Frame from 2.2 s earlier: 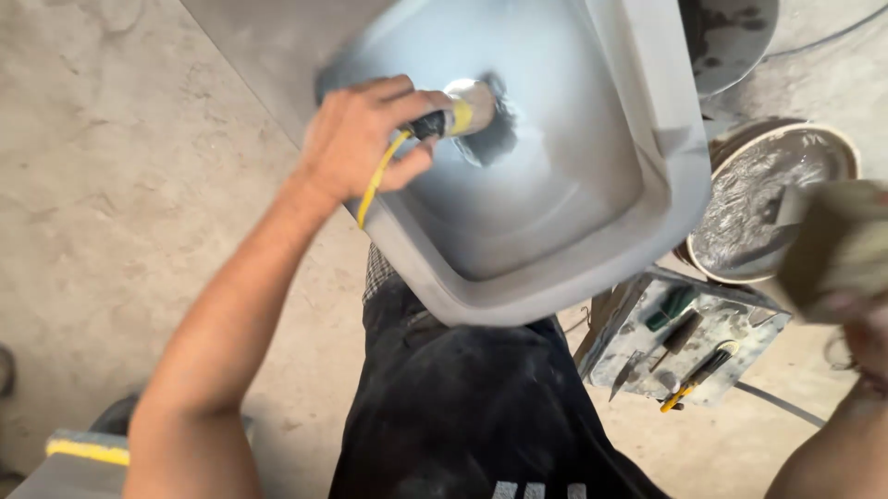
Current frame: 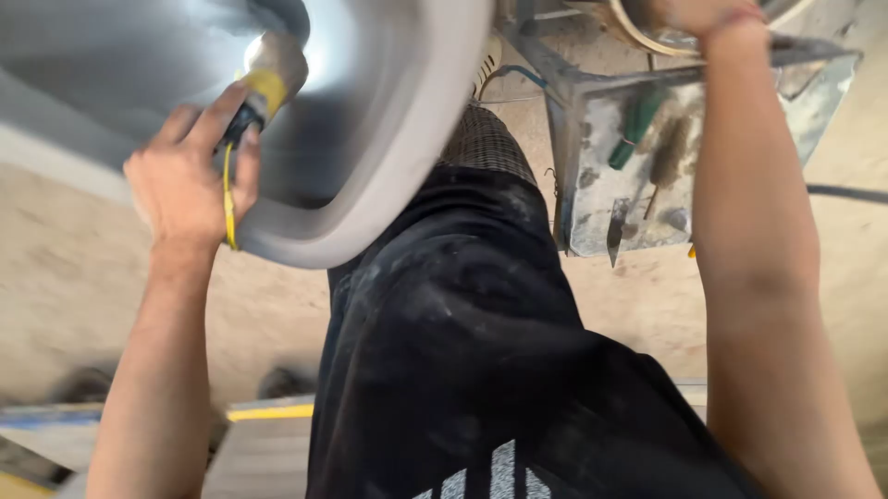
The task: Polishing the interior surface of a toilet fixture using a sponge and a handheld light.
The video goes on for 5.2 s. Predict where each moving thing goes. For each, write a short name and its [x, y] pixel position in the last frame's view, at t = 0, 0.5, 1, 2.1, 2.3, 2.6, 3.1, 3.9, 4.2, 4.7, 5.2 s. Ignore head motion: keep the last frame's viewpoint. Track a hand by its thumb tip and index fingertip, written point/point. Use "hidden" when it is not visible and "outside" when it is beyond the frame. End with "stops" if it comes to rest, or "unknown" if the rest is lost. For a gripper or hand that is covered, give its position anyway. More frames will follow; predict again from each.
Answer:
handheld light with yellow tape and cord: [264, 86] [292, 103] [105, 102] outside outside [65, 75] [164, 124] [311, 102] [331, 86] [341, 117] [369, 119]
yellow-green rectangular sponge: hidden outside outside [377, 64] [348, 61] [350, 54] [352, 48] outside outside outside outside
green-handled tool: [637, 125] [637, 125] [637, 125] [637, 125] [637, 125] [637, 125] [637, 125] [637, 125] [637, 125] [637, 125] [765, 121]
left hand: [243, 137]/[241, 99] [272, 149]/[266, 104] [102, 148]/[81, 97] [18, 143]/outside [4, 128]/outside [46, 141]/[18, 77] [123, 191]/[73, 127] [305, 150]/[277, 113] [325, 145]/[303, 89] [326, 170]/[312, 122] [348, 161]/[339, 126]

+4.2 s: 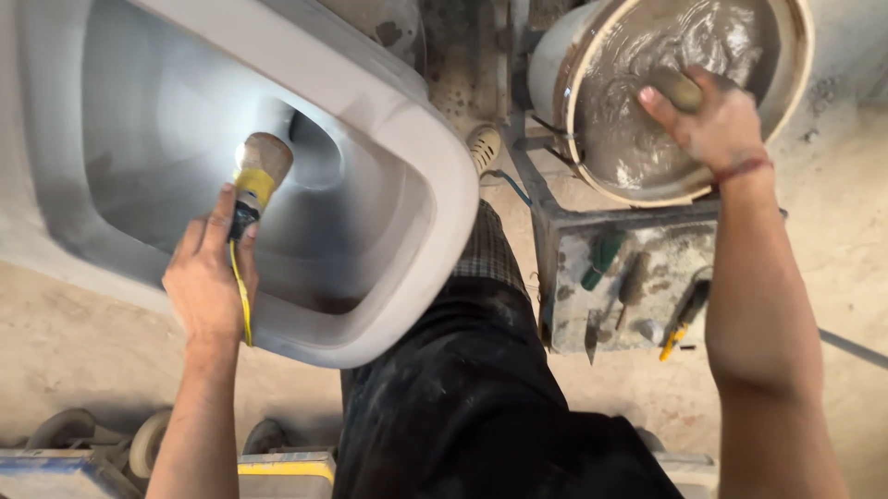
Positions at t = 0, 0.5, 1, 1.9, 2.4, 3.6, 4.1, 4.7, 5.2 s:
handheld light with yellow tape and cord: [255, 182] [271, 200] [292, 204] [266, 226] [216, 217] [161, 197] [173, 191] [165, 185] [179, 196]
yellow-green rectangular sponge: [676, 89] [680, 104] [668, 49] stops
green-handled tool: [602, 256] [602, 256] [620, 231] [752, 73] hidden hidden hidden [315, 133] [310, 152]
left hand: [248, 225]/[227, 185] [254, 242]/[242, 206] [271, 237]/[263, 210] [253, 256]/[245, 229] [198, 256]/[197, 229] [142, 238]/[140, 198] [151, 236]/[150, 199] [142, 229]/[140, 191] [165, 237]/[164, 203]
right hand: [641, 101]/[677, 65] [657, 130]/[675, 101] [607, 234]/[642, 216] [734, 101]/[739, 82] unknown

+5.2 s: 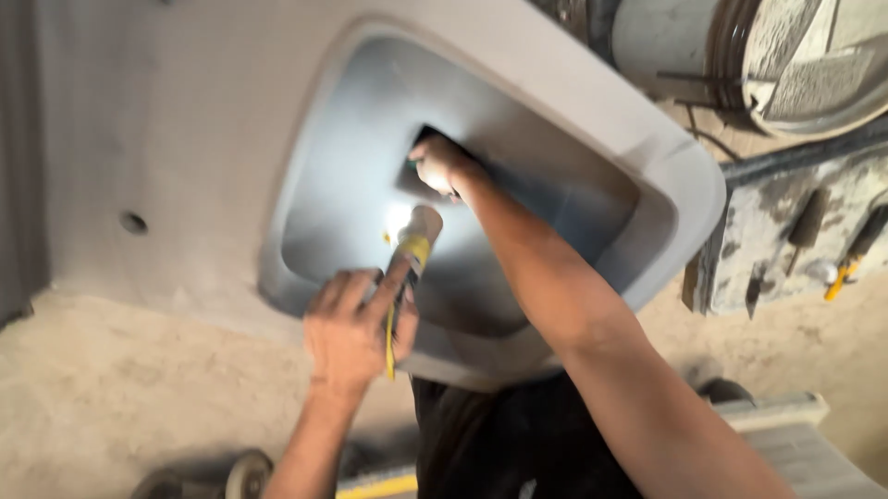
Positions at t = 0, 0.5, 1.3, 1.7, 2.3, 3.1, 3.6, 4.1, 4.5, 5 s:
handheld light with yellow tape and cord: [415, 245] [469, 248] [477, 250] [489, 250] [463, 279] [282, 260] [270, 274] [399, 241] [435, 216] [418, 225]
yellow-green rectangular sponge: [856, 28] [856, 28] [856, 28] [822, 8] [818, 4] hidden hidden [835, 21] [746, 24] outside
green-handled tool: [457, 171] [543, 216] [760, 207] stops
left hand: [404, 291]/[406, 256] [453, 292]/[444, 258] [484, 289]/[468, 248] [496, 288]/[489, 251] [461, 324]/[450, 284] [312, 297]/[269, 269] [302, 306]/[249, 277] [412, 276]/[389, 243] [423, 259]/[414, 219] [406, 268]/[395, 225]
right hand: [424, 166]/[412, 160] [600, 238]/[571, 208] [798, 125]/[833, 72] [771, 103]/[779, 26] [796, 20]/outside [429, 144]/[421, 131] [429, 137]/[423, 125] [881, 73]/[844, 75] [717, 49]/outside [853, 39]/[860, 12]

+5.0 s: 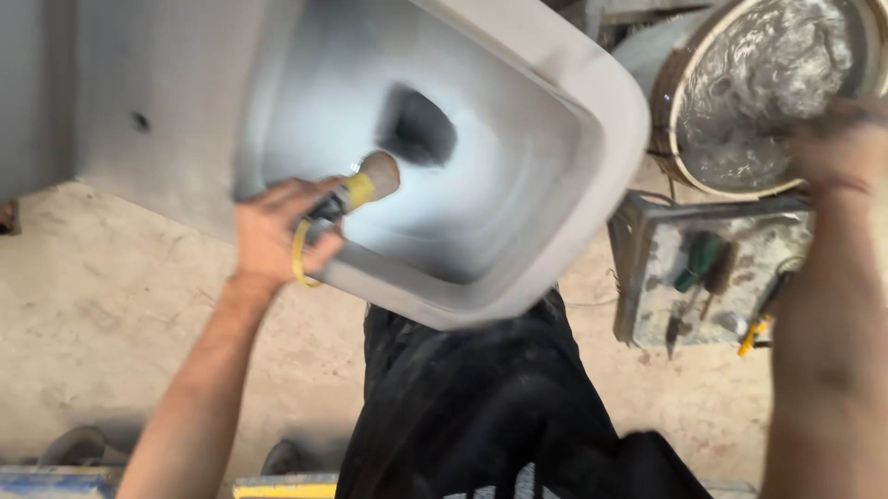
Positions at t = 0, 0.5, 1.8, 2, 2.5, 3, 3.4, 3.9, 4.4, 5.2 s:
handheld light with yellow tape and cord: [359, 189] [320, 186] [287, 180] [338, 182] [365, 191] [274, 191] [191, 181] [132, 175] [136, 187] [166, 159]
yellow-green rectangular sponge: [821, 136] [478, 177] [454, 186] [771, 127] [733, 100] outside [379, 119] [406, 142] [444, 173] [403, 105]
left hand: [341, 224]/[339, 183] [297, 230]/[299, 188] [263, 213]/[261, 177] [326, 227]/[313, 188] [356, 228]/[342, 190] [264, 217]/[249, 183] [209, 209]/[170, 176] [171, 202]/[123, 164] [170, 219]/[120, 184] [170, 202]/[152, 159]
right hand: [788, 132]/[798, 112] [501, 199]/[492, 134] [536, 161]/[499, 151] [800, 119]/[777, 112] [709, 129]/[709, 112] [887, 68]/outside [397, 129]/[377, 114] [319, 160]/[328, 143] [405, 163]/[410, 113] [404, 120]/[409, 112]

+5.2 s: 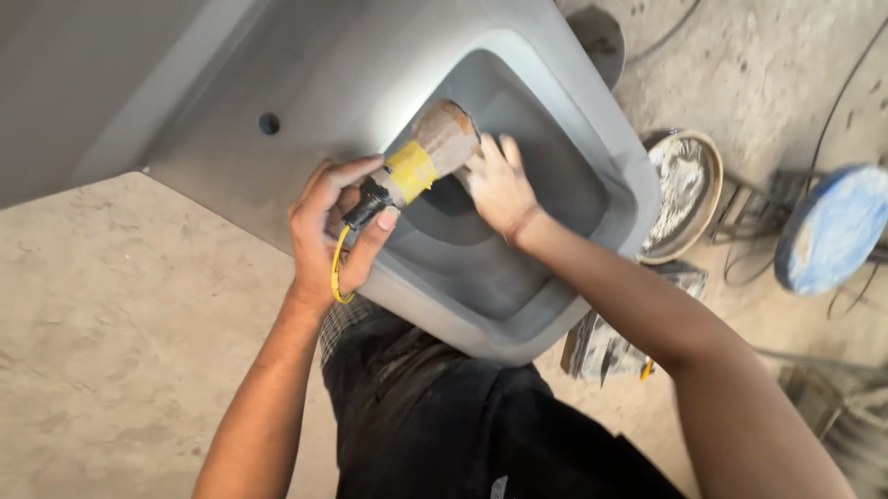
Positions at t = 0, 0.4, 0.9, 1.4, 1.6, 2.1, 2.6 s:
handheld light with yellow tape and cord: [413, 166] [408, 169] [413, 197] [429, 205] [435, 209] [432, 207] [396, 218]
yellow-green rectangular sponge: [469, 172] [478, 258] [571, 193] [610, 262] [493, 183] hidden hidden
left hand: [396, 210]/[375, 162] [393, 212]/[371, 169] [402, 240]/[381, 195] [411, 245]/[391, 194] [408, 249]/[391, 197] [406, 246]/[386, 190] [381, 243]/[368, 216]
right hand: [473, 184]/[470, 179] [487, 263]/[479, 242] [579, 203]/[567, 168] [673, 268]/[615, 202] [509, 191]/[513, 143] [488, 168]/[490, 164] unknown

